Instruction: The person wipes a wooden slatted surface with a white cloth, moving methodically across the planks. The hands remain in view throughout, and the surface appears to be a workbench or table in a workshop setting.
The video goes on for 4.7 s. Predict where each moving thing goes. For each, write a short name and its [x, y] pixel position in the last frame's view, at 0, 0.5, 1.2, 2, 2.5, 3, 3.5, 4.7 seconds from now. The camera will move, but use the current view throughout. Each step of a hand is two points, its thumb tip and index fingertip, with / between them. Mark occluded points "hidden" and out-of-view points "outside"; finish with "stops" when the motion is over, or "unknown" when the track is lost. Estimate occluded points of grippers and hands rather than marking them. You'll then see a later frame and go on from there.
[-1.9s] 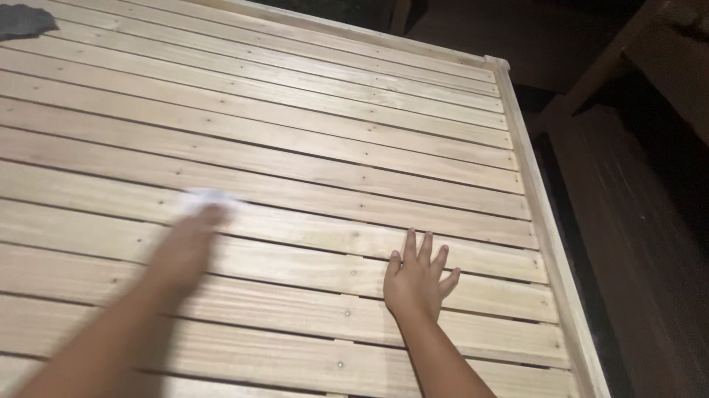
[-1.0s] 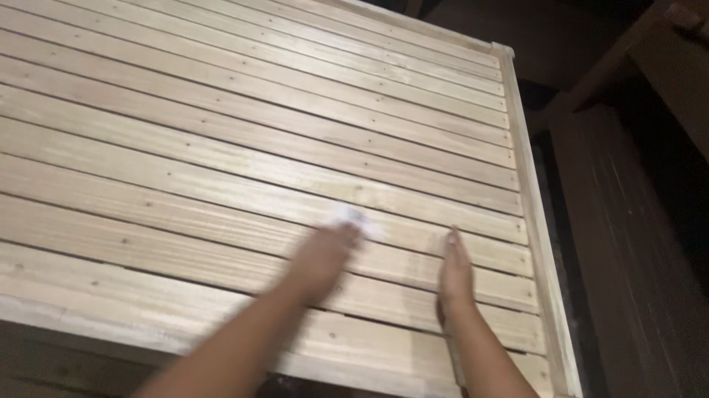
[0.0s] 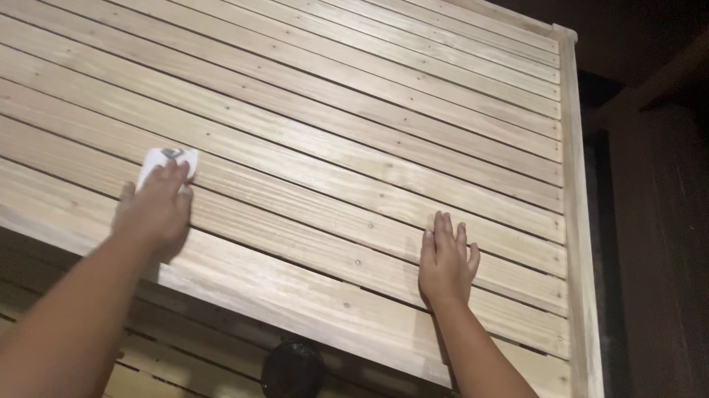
white folded sheet with black print: [168, 168] [348, 212] [337, 267] [349, 260] [344, 193] [322, 166] [296, 175] [245, 180]
left hand: [196, 189]/[191, 163] [360, 247]/[357, 214] [239, 232]/[228, 186] [196, 217]/[192, 182] [186, 204]/[166, 174] [186, 207]/[169, 173] [186, 206]/[170, 172] [178, 208]/[172, 176]
right hand: [428, 236]/[440, 215] [428, 236]/[440, 215] [347, 250]/[371, 222] [343, 258]/[353, 225] [332, 203]/[341, 175] [311, 174]/[319, 147] [282, 183]/[288, 154] [227, 194]/[230, 162]

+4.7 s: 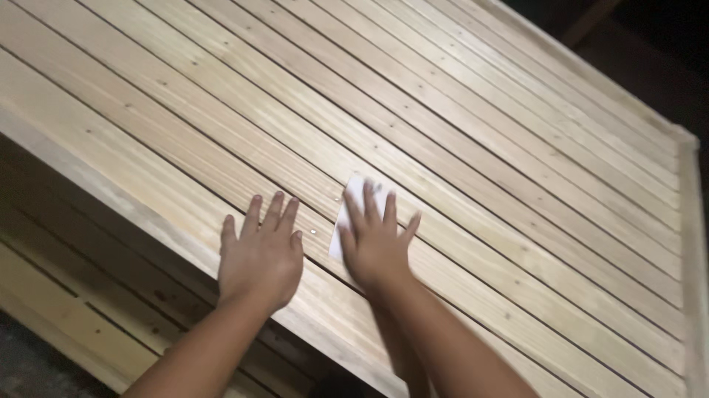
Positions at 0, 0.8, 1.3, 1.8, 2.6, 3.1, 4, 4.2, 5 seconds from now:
white folded sheet with black print: [359, 214] [339, 186] [337, 204] [348, 238] [347, 175] [342, 252] [333, 251] [340, 196] [357, 236]
left hand: [297, 234]/[292, 195] [279, 218]/[270, 192] [288, 219]/[276, 196] [291, 220]/[278, 198] [294, 224]/[280, 202] [294, 219]/[279, 197] [300, 223]/[281, 202] [298, 225]/[278, 204] [291, 221]/[272, 208]
right hand: [339, 226]/[346, 191] [313, 202]/[322, 168] [312, 220]/[318, 183] [327, 261]/[330, 223] [302, 215]/[329, 168] [330, 277]/[329, 244] [307, 275]/[329, 220] [310, 213]/[337, 171] [330, 258]/[353, 213]

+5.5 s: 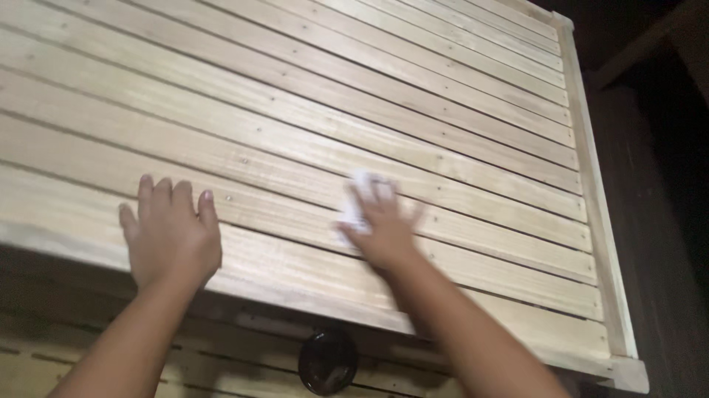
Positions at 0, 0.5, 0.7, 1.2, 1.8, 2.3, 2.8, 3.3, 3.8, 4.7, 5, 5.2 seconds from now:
white folded sheet with black print: [363, 207] [355, 216] [426, 237] [422, 156] [342, 147] [300, 175] [276, 106] [360, 181] [257, 186] [331, 201] [497, 237] [448, 225]
left hand: [208, 196]/[187, 192] [200, 196]/[180, 194] [204, 198]/[184, 195] [210, 209]/[185, 195] [214, 211]/[185, 194] [216, 208]/[187, 192] [218, 208]/[189, 191] [213, 194]/[189, 185] [205, 198]/[189, 200] [190, 193]/[177, 204] [197, 195]/[182, 202] [202, 194]/[183, 201]
right hand: [335, 228]/[350, 183] [338, 244]/[348, 199] [421, 261]/[428, 227] [395, 165]/[417, 142] [320, 169]/[331, 136] [280, 211]/[288, 171] [253, 130]/[259, 98] [342, 203]/[351, 177] [240, 220]/[245, 183] [305, 217]/[317, 192] [481, 229]/[480, 219] [444, 221]/[444, 213]

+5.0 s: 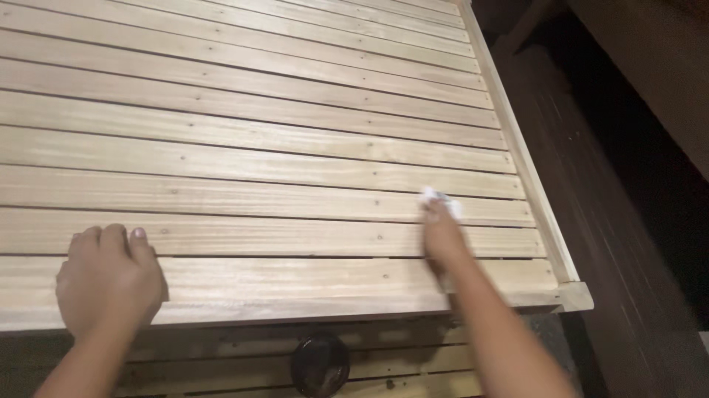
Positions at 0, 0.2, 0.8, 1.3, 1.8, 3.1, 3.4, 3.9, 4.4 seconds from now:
white folded sheet with black print: [441, 206] [395, 205] [360, 215] [510, 231] [371, 207] [312, 191] [138, 184] outside [20, 231]
left hand: [135, 234]/[123, 245] [140, 232]/[123, 243] [144, 243]/[127, 246] [128, 242]/[131, 262] [124, 226]/[110, 236] outside outside outside [75, 233]/[58, 189]
right hand: [425, 202]/[424, 193] [389, 203]/[390, 195] [330, 232]/[350, 196] [484, 225]/[509, 212] [339, 226]/[356, 194] [287, 206]/[305, 178] [115, 223]/[121, 184] outside [135, 196]/[151, 175]

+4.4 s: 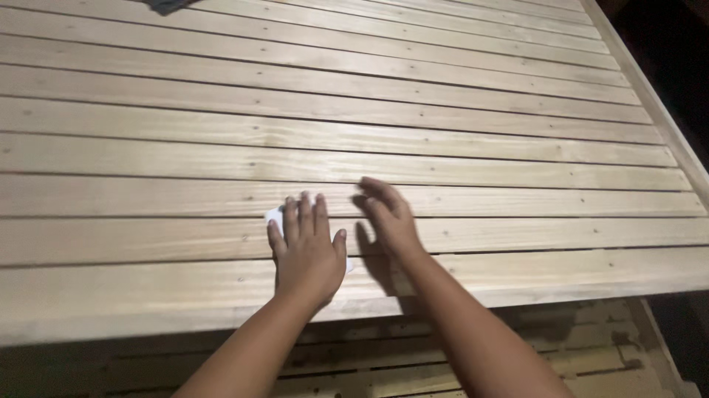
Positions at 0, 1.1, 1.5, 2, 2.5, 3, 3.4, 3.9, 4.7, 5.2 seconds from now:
white folded sheet with black print: [297, 232] [327, 227] [348, 139] [360, 215] [383, 120] [372, 237] [400, 158] [409, 155] [421, 207] [172, 223]
left hand: [340, 232]/[315, 196] [364, 258]/[355, 213] [393, 159]/[382, 123] [395, 257]/[391, 213] [428, 137]/[415, 106] [387, 285]/[395, 247] [422, 197]/[422, 165] [426, 192]/[430, 162] [425, 246]/[433, 217] [187, 252]/[196, 208]
right hand: [369, 199]/[364, 180] [417, 183]/[430, 158] [437, 191]/[456, 167] [439, 187]/[456, 164] [438, 190]/[457, 166] [438, 185]/[456, 162] [439, 187]/[455, 164] [444, 186]/[456, 163] [463, 174]/[466, 159] [461, 204]/[463, 187]

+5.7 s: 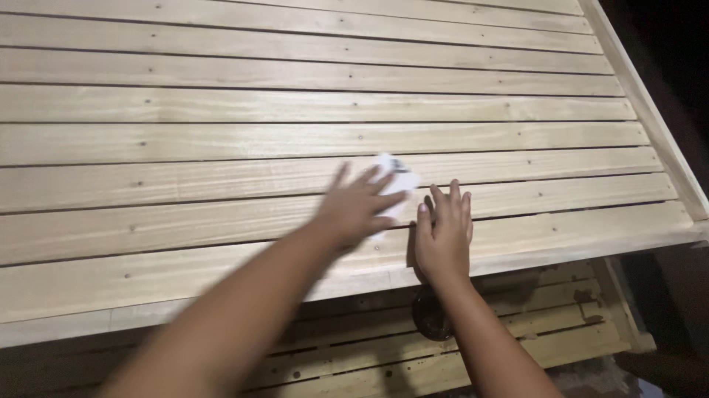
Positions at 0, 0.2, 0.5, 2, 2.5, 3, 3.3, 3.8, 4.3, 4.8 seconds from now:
white folded sheet with black print: [392, 188] [393, 191] [116, 209] [396, 185] [163, 203] [421, 199] [313, 245] [284, 253] [284, 208] [267, 173]
left hand: [394, 226]/[404, 194] [390, 229]/[400, 197] [133, 242]/[136, 202] [397, 226]/[407, 195] [176, 238]/[188, 197] [412, 242]/[417, 240] [294, 268]/[315, 263] [238, 277]/[276, 260] [262, 232]/[287, 208] [283, 193]/[293, 163]
right hand: [421, 206]/[432, 186] [422, 206]/[436, 188] [419, 201]/[435, 184] [422, 198]/[432, 182] [414, 199]/[426, 183] [434, 196]/[439, 174] [442, 206]/[448, 187] [409, 217]/[425, 198] [385, 215]/[412, 198] [401, 177]/[421, 159]

